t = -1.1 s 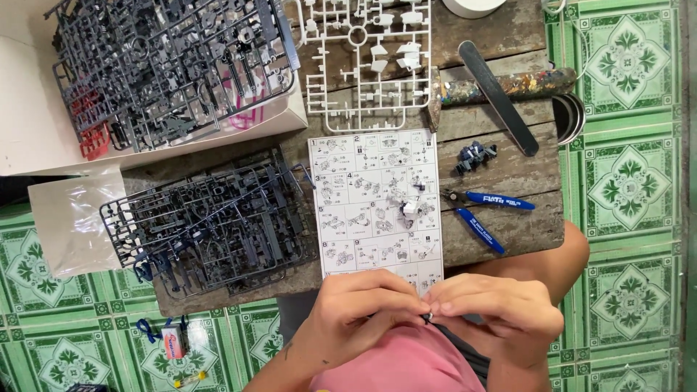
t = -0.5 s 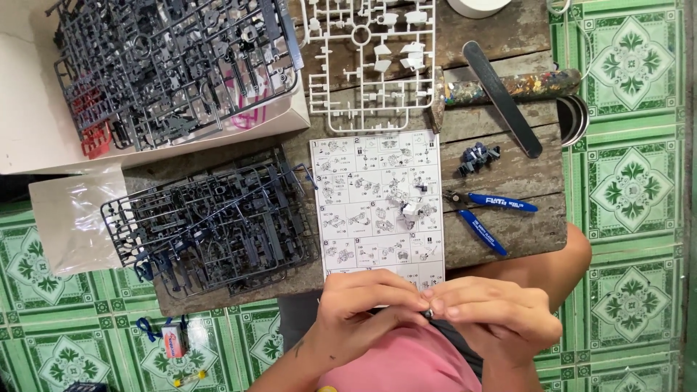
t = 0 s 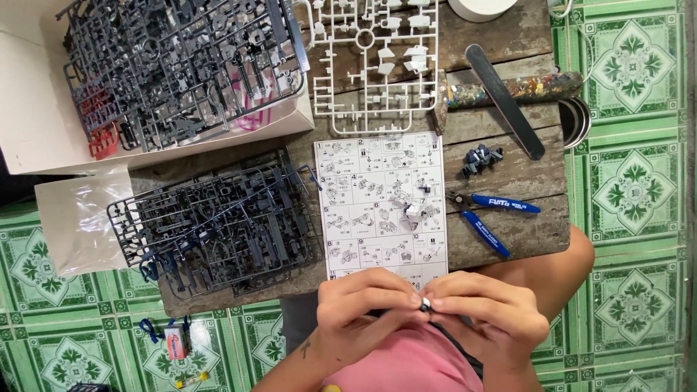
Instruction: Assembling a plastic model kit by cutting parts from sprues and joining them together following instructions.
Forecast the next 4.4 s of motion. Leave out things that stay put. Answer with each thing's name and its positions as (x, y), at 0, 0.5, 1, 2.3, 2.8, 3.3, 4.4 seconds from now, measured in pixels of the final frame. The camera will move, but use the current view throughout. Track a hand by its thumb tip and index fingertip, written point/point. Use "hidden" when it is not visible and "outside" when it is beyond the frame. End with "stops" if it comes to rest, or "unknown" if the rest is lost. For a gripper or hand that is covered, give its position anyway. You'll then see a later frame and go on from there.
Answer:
small dark and white model part: (425, 305) (424, 306) (424, 315) (422, 320) (421, 316) (421, 294) (424, 265)
left hand: (417, 311)/(414, 301) (394, 308)/(417, 306) (400, 325)/(419, 314) (398, 319)/(416, 320) (395, 309)/(414, 318) (422, 306)/(412, 298) (421, 266)/(425, 255)
right hand: (432, 316)/(434, 303) (425, 313)/(435, 301) (435, 327)/(432, 311) (430, 331)/(433, 317) (429, 326)/(431, 316) (433, 299)/(431, 289) (433, 266)/(433, 262)

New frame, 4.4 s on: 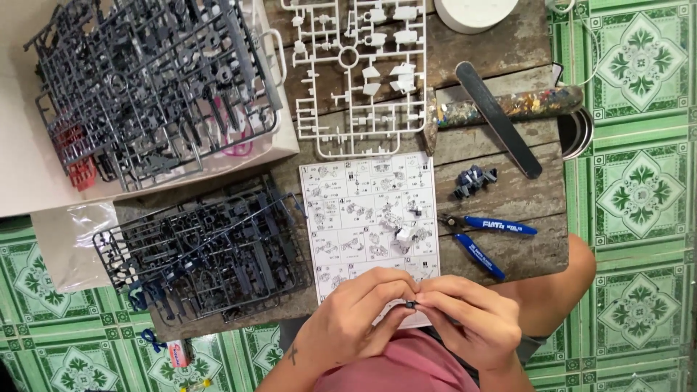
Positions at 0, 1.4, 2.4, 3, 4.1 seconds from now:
small dark and white model part: (411, 304) (411, 235) (415, 260) (408, 256) (408, 279)
left hand: (406, 309)/(412, 295) (412, 239)/(411, 233) (416, 265)/(411, 262) (410, 260)/(406, 253) (398, 283)/(401, 281)
right hand: (421, 303)/(421, 297) (424, 234)/(414, 228) (426, 272)/(429, 256) (427, 266)/(428, 260) (415, 285)/(418, 279)

